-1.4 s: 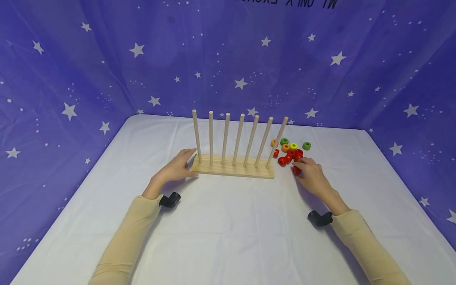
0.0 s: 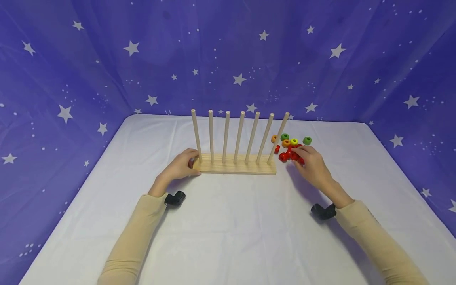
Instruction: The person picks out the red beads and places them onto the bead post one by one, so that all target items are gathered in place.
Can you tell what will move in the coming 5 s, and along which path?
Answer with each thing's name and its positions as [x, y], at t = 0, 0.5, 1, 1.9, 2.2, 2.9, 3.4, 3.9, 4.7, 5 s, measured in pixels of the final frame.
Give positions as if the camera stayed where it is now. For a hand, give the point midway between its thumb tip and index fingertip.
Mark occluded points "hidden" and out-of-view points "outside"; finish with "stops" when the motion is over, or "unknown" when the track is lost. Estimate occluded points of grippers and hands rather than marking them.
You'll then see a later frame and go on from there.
red wooden bead: [294, 156] [292, 143] [292, 132] [289, 114] [288, 112] [286, 117] [284, 123] [282, 128] [278, 139] [274, 146]
right hand: [292, 156] [291, 143] [290, 132] [287, 113] [286, 110] [285, 113] [283, 120] [280, 126] [277, 138] [273, 147]

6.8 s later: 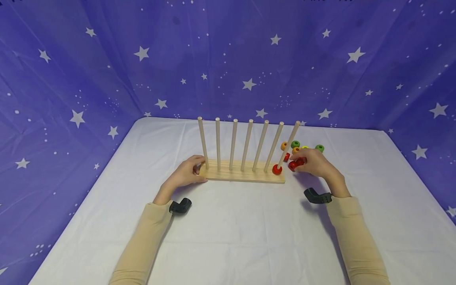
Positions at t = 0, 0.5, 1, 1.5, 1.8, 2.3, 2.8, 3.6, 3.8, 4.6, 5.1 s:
red wooden bead: [292, 165] [292, 165] [290, 164] [292, 157] [294, 152] [298, 142] [308, 130] [309, 123] [308, 123] [300, 122] [297, 123]
right hand: [293, 165] [290, 167] [288, 166] [291, 159] [294, 153] [297, 143] [307, 130] [308, 122] [306, 122] [299, 121] [297, 122]

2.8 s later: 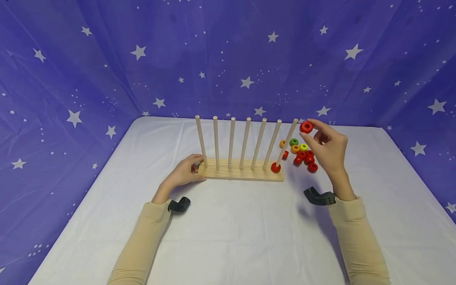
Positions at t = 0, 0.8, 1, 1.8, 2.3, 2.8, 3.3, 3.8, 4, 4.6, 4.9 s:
red wooden bead: [306, 127] [307, 121] [306, 121] [298, 120] [295, 120] [292, 126] [290, 135] [285, 145] [283, 149] [279, 162] [278, 165]
right hand: [305, 127] [306, 120] [304, 119] [297, 119] [295, 119] [292, 126] [289, 135] [285, 146] [283, 152] [278, 163] [277, 166]

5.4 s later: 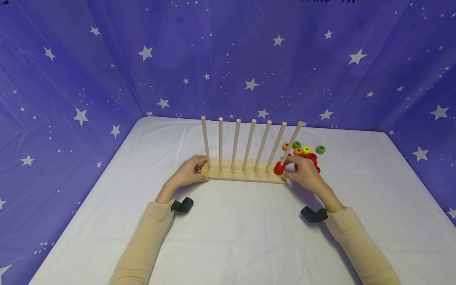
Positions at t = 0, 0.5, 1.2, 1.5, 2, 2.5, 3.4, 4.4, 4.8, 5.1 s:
red wooden bead: [288, 158] [288, 158] [289, 158] [289, 158] [290, 160] [294, 159] [299, 153] [305, 140] [305, 135] [302, 132]
right hand: [281, 169] [287, 161] [286, 157] [286, 159] [290, 160] [293, 159] [299, 151] [304, 138] [305, 133] [302, 130]

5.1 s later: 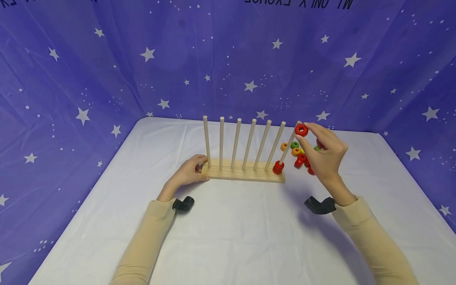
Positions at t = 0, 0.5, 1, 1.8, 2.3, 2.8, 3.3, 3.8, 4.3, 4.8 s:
red wooden bead: [301, 130] [298, 123] [299, 121] [296, 129] [293, 137] [289, 145] [286, 152] [282, 158] stops
right hand: [301, 129] [297, 122] [299, 120] [296, 127] [293, 136] [289, 144] [286, 151] [283, 158] [281, 162] [286, 164]

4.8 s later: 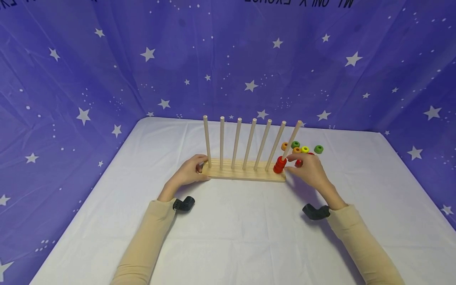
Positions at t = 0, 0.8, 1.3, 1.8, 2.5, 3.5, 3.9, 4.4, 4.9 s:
red wooden bead: [299, 163] [298, 164] [298, 165] [299, 165] [301, 166] [302, 158] [303, 152] [306, 144] [308, 136]
right hand: [287, 164] [301, 161] [299, 164] [298, 165] [300, 167] [303, 158] [303, 153] [306, 144] [308, 135]

